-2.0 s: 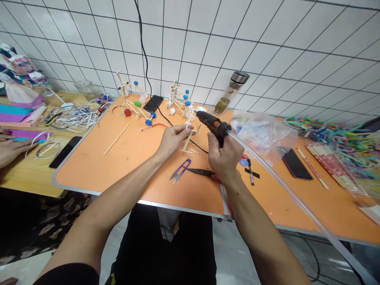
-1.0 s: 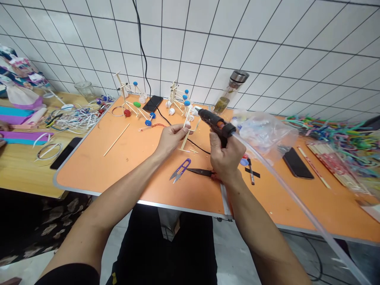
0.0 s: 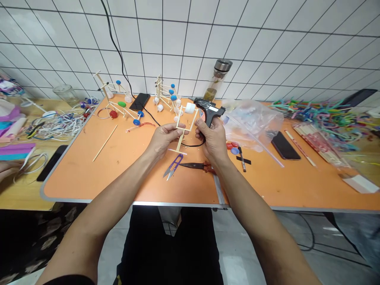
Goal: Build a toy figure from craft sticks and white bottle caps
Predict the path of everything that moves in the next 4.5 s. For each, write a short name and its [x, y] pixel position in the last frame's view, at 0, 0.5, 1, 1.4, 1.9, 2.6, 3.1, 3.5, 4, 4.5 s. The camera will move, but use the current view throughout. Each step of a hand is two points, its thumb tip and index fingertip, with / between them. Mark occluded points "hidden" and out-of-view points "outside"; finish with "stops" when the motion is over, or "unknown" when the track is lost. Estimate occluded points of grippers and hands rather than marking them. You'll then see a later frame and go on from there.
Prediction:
forked stick frame with white cap wheel: [184, 129] [185, 131] [185, 132] [185, 132] [186, 131] [177, 122] [184, 129] [184, 130] [184, 130] [179, 127]
left hand: [188, 130]/[184, 127] [189, 132]/[185, 129] [190, 134]/[184, 125] [191, 136]/[181, 120] [187, 136]/[181, 123] [182, 127]/[176, 122] [189, 133]/[184, 128] [190, 133]/[184, 128] [190, 132]/[185, 129] [184, 126]/[181, 125]
right hand: [195, 118]/[203, 120] [192, 121]/[201, 121] [191, 123]/[200, 122] [191, 122]/[201, 122] [187, 123]/[198, 119] [195, 119]/[205, 113] [192, 121]/[202, 117] [191, 122]/[201, 117] [191, 121]/[200, 118] [196, 118]/[202, 118]

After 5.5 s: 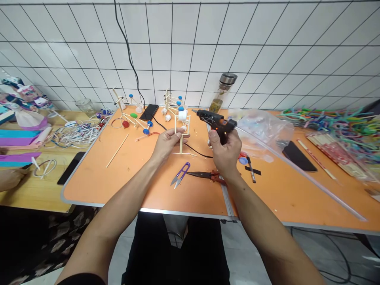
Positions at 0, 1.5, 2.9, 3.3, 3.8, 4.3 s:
forked stick frame with white cap wheel: [182, 133] [171, 124] [173, 123] stops
left hand: [186, 132]/[184, 132] [175, 124]/[172, 122] [176, 126]/[176, 124] stops

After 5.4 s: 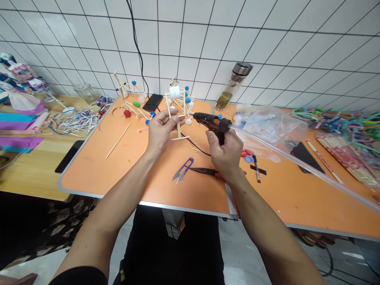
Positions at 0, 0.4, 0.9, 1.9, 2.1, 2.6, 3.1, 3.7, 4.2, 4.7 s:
black hot glue gun: [212, 123] [209, 125] [207, 126] [206, 128] [209, 127] [206, 127] [207, 126] [209, 125] [214, 123] [225, 117]
right hand: [208, 133]/[209, 128] [206, 135]/[205, 129] [204, 136]/[204, 129] [202, 137]/[205, 124] [205, 137]/[207, 124] [203, 138]/[204, 125] [205, 136]/[205, 125] [205, 135]/[206, 127] [209, 132]/[209, 128] [219, 128]/[220, 120]

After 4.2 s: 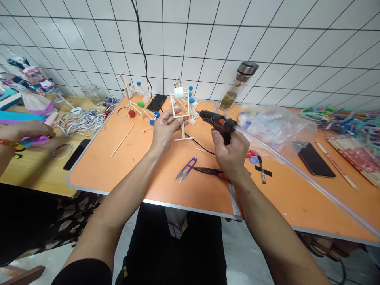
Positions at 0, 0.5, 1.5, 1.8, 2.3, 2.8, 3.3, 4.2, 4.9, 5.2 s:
black hot glue gun: [218, 123] [229, 116] [228, 113] [230, 114] [233, 113] [240, 110] [242, 109] [237, 112] [237, 109] [233, 109]
forked stick frame with white cap wheel: [181, 116] [184, 117] [201, 133] [201, 135] [204, 133] [194, 119] [189, 114] [188, 118] [165, 138] [161, 142]
left hand: [185, 117]/[179, 112] [187, 118]/[183, 111] [208, 135]/[201, 121] [210, 138]/[203, 120] [204, 140]/[197, 118] [198, 125]/[186, 121] [194, 121]/[186, 118] [193, 124]/[185, 122] [155, 143]/[160, 142] [152, 146]/[156, 146]
right hand: [213, 132]/[213, 127] [223, 127]/[224, 120] [214, 124]/[223, 120] [213, 124]/[223, 117] [215, 123]/[225, 118] [223, 120]/[231, 115] [230, 117]/[233, 119] [226, 119]/[229, 122] [227, 119]/[231, 118] [222, 120]/[226, 118]

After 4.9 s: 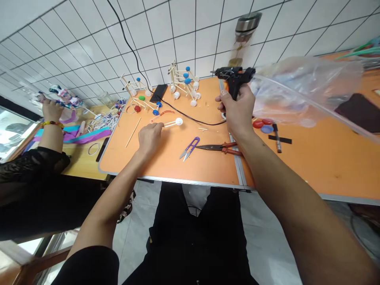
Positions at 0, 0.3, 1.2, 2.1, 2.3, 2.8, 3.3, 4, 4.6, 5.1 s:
black hot glue gun: [234, 77] [230, 78] [209, 112] [200, 110] stops
forked stick frame with white cap wheel: [167, 124] [164, 129] [155, 122] [184, 131] [186, 130] [187, 113] [187, 116] stops
left hand: [158, 130]/[163, 129] [156, 133]/[161, 134] [147, 123]/[152, 125] [171, 128]/[175, 130] [177, 128]/[180, 129] [179, 120]/[176, 115] [191, 115]/[187, 111] [189, 120]/[187, 115] [190, 118]/[188, 115] [187, 105]/[189, 115]
right hand: [220, 90]/[225, 89] [216, 93]/[221, 90] [207, 111]/[207, 117] [182, 123]/[182, 125] [181, 126]/[187, 131] [189, 107]/[191, 115] [187, 111]/[190, 117] [186, 118]/[192, 122] stops

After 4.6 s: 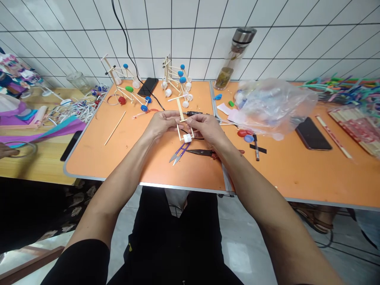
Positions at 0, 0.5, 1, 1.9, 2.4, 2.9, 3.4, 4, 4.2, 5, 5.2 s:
forked stick frame with white cap wheel: [182, 121] [183, 119] [183, 120] [182, 121] [178, 117] [168, 112] [172, 114] [170, 115] [170, 114] [176, 112] [180, 109]
left hand: [185, 120]/[182, 117] [183, 106]/[183, 116] [190, 117]/[188, 116] [188, 119]/[187, 116] [181, 114]/[180, 112] [168, 108]/[165, 107] [177, 111]/[172, 108] [176, 110]/[173, 107] [172, 109]/[172, 106] [173, 108]/[172, 110] [174, 115]/[172, 112]
right hand: [182, 120]/[187, 124] [183, 118]/[187, 122] [181, 118]/[187, 123] [181, 118]/[188, 123] [186, 115]/[189, 121] [183, 112]/[184, 120] [184, 115]/[186, 120] [182, 115]/[184, 118] [177, 125]/[182, 117] [184, 114]/[191, 114] [191, 109]/[195, 111]

